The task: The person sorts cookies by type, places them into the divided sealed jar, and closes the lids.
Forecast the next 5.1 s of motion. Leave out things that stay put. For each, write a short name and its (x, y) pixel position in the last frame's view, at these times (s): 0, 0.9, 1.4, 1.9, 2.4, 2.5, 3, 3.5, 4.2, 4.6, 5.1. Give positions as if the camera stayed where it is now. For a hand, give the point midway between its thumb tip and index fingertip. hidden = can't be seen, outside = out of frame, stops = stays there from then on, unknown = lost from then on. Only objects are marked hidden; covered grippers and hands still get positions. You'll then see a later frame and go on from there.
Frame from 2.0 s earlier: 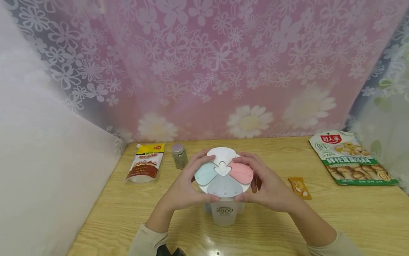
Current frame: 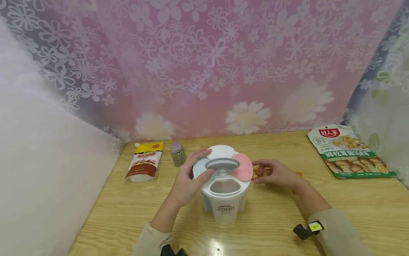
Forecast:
small orange cookie packet: (256, 174) (256, 171) (254, 167) (258, 162) (267, 161) (268, 163) (246, 171) (234, 170) hidden hidden hidden
right hand: (256, 172) (257, 171) (261, 161) (266, 154) (278, 149) (279, 150) (264, 163) (253, 167) (251, 170) (262, 164) (279, 160)

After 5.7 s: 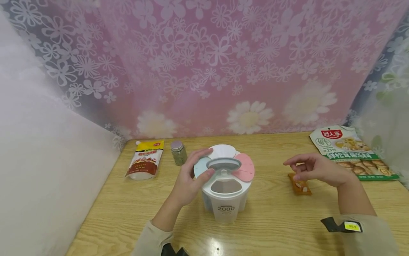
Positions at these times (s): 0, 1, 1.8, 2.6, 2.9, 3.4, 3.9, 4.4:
small orange cookie packet: (300, 184) (300, 184) (299, 183) (287, 167) (286, 167) (277, 181) (253, 174) (232, 182)
right hand: (294, 169) (301, 176) (300, 173) (300, 161) (297, 159) (290, 168) (274, 165) (252, 176)

